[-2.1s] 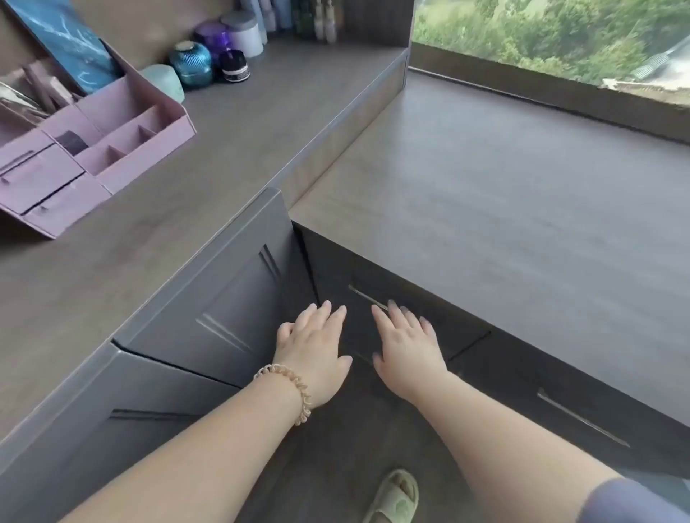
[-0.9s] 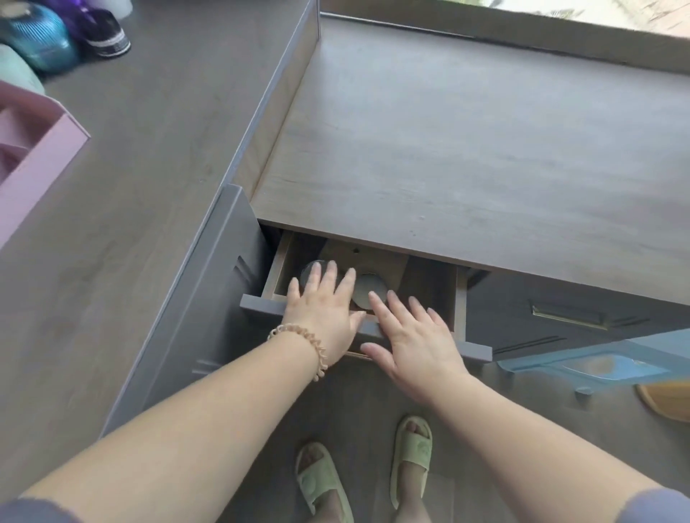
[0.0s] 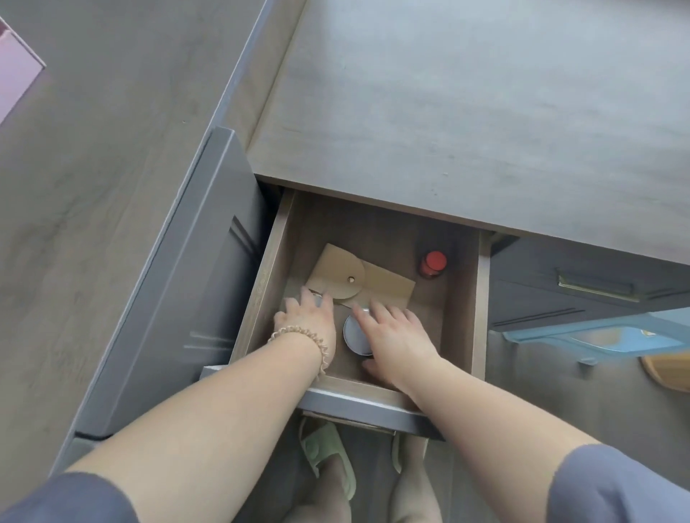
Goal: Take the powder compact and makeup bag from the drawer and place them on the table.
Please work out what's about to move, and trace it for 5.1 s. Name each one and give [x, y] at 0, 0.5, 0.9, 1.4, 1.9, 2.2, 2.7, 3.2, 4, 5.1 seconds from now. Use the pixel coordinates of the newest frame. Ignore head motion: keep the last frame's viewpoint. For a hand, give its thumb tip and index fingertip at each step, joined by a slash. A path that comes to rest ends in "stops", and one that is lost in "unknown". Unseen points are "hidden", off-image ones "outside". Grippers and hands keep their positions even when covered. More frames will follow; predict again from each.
larger clear-lidded round compact: [314, 303] [360, 313] outside outside outside outside stops
smaller silver round compact: [361, 334] [404, 305] outside outside outside outside stops
beige makeup pouch: [361, 281] [361, 281] [361, 281] [361, 281] [361, 281] [361, 281] [361, 281] [356, 280] [481, 182] outside
left hand: [315, 348]/[321, 294] [383, 344]/[365, 281] outside outside outside outside [506, 205]/[475, 162] [343, 315]/[346, 271] [468, 230]/[444, 136] outside
right hand: [368, 360]/[355, 304] [413, 331]/[407, 271] outside outside outside outside [547, 215]/[533, 178] [380, 296]/[373, 260] [498, 223]/[504, 200] outside

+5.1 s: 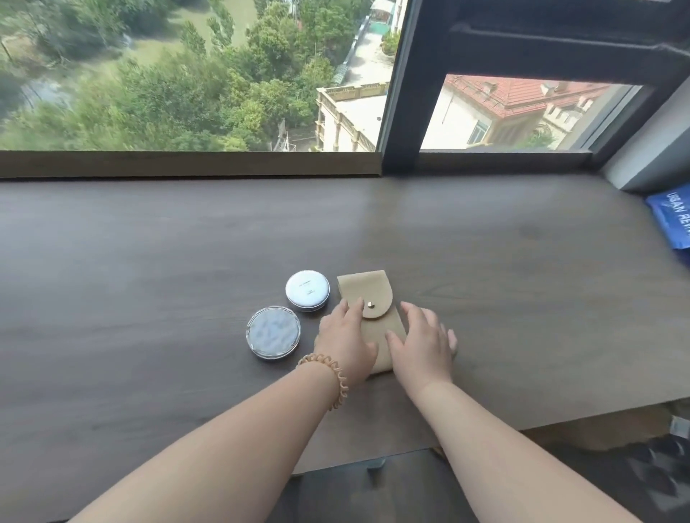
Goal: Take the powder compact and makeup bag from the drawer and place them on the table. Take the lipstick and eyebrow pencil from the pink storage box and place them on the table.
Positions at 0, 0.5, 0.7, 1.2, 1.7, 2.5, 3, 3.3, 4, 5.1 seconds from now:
left hand: [371, 338]/[359, 294] [200, 318]/[182, 258] outside unknown
right hand: [389, 330]/[404, 302] [229, 318]/[228, 280] outside unknown

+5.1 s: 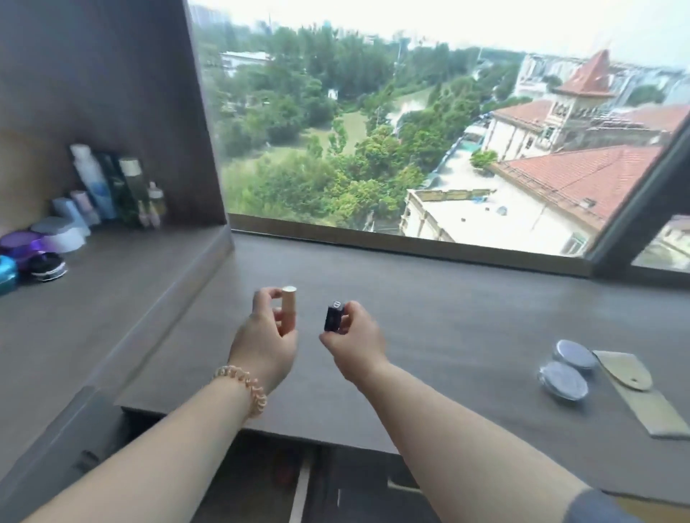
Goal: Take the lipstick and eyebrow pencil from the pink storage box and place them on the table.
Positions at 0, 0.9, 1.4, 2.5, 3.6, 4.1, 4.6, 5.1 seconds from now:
lipstick with black and silver base: [332, 325] [550, 340] [543, 344] stops
black lipstick cap: [335, 312] [555, 332] [548, 335] stops
pink lip gloss tube: [288, 320] [541, 353] [537, 358] stops
cream lip gloss cap with applicator: [289, 297] [544, 345] stops
left hand: [297, 326]/[282, 292] [542, 353]/[541, 351] [544, 337]/[524, 315] outside outside outside outside outside
right hand: [324, 336]/[330, 324] [544, 340]/[546, 334] [577, 348]/[561, 315] outside outside outside outside outside

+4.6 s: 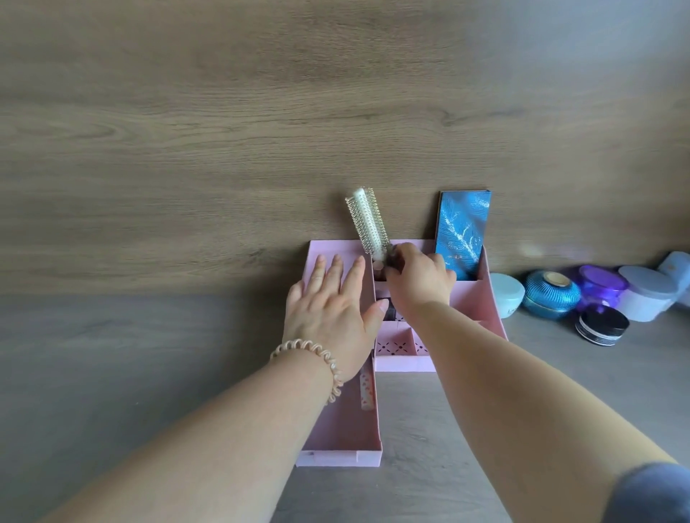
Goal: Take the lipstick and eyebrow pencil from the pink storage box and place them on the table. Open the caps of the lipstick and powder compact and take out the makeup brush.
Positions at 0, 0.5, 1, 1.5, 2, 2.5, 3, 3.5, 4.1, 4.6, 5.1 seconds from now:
pair of brown eyebrow pencils: [394, 260] [443, 261] [574, 485] hidden hidden hidden hidden hidden hidden hidden hidden
left hand: [381, 295]/[358, 249] [379, 297]/[358, 251] [501, 485]/[514, 508] unknown
right hand: [393, 266]/[393, 258] [464, 246]/[462, 253] [631, 477]/[641, 485] unknown

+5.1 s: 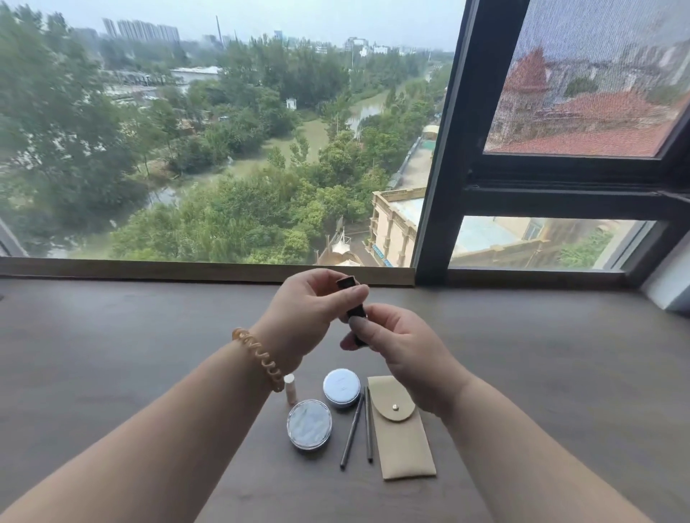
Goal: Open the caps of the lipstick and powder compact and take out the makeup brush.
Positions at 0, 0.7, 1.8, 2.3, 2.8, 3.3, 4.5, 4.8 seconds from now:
lipstick with black and silver base: [359, 332] [371, 350] [298, 324] [282, 322] [278, 334] [298, 337] [297, 363] [297, 363]
black lipstick cap: [350, 293] [231, 253] [286, 352] [263, 345] [260, 349] [255, 354] [278, 365] [278, 365]
pink lip gloss tube: [292, 397] [292, 397] [292, 397] [292, 397] [292, 397] [292, 397] [284, 380] [295, 337]
cream lip gloss cap with applicator: [289, 382] [289, 382] [289, 382] [289, 382] [289, 382] [289, 382] [296, 363] [311, 331]
left hand: [364, 290]/[358, 294] [230, 237]/[228, 237] [309, 326]/[306, 323] [286, 317]/[292, 320] [280, 323]/[288, 328] [266, 349]/[274, 335] [266, 350]/[261, 328] [309, 326]/[306, 340]
right hand: [350, 319]/[340, 322] [365, 368]/[358, 360] [285, 333]/[290, 330] [268, 337]/[271, 324] [268, 336]/[263, 330] [287, 341]/[290, 339] [282, 362]/[291, 367] [304, 305]/[310, 340]

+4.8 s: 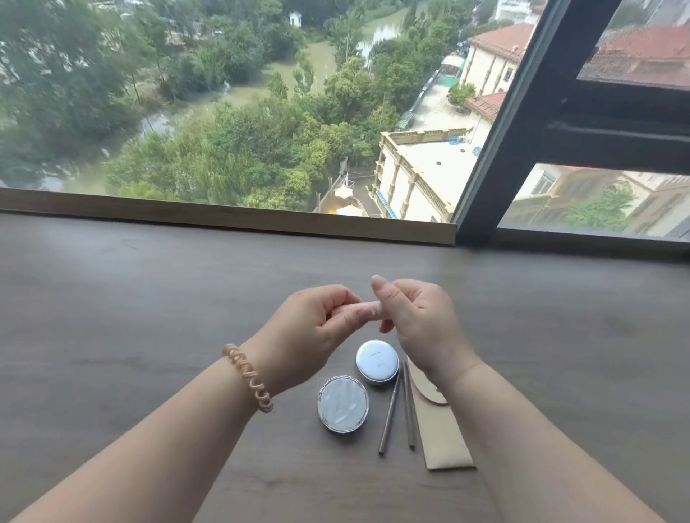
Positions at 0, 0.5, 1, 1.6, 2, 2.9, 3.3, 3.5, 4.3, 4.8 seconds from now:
smaller silver round compact: [377, 361] [377, 361] [377, 361] [377, 361] [377, 361] [377, 361] [377, 361] [377, 361] [386, 353] [436, 354]
pink lip gloss tube: [347, 313] [451, 319] [452, 308] [400, 318] [268, 287] [318, 350] stops
cream lip gloss cap with applicator: [374, 311] [492, 321] [495, 309] [434, 318] [443, 295] [345, 338] [343, 339] [343, 339] [343, 339] hidden
left hand: [379, 307]/[365, 321] [457, 287]/[467, 344] [463, 277]/[461, 317] [409, 290]/[405, 330] [272, 274]/[288, 292] [319, 349]/[318, 351] [323, 353]/[313, 343] [322, 366]/[310, 349] [377, 394]/[349, 350] [462, 372]/[433, 323]
right hand: [368, 275]/[371, 320] [516, 283]/[492, 331] [494, 308]/[479, 300] [412, 318]/[414, 314] [429, 307]/[442, 299] [343, 336]/[345, 333] [360, 336]/[363, 313] [387, 351]/[386, 329] [382, 372]/[391, 331] [453, 358]/[429, 348]

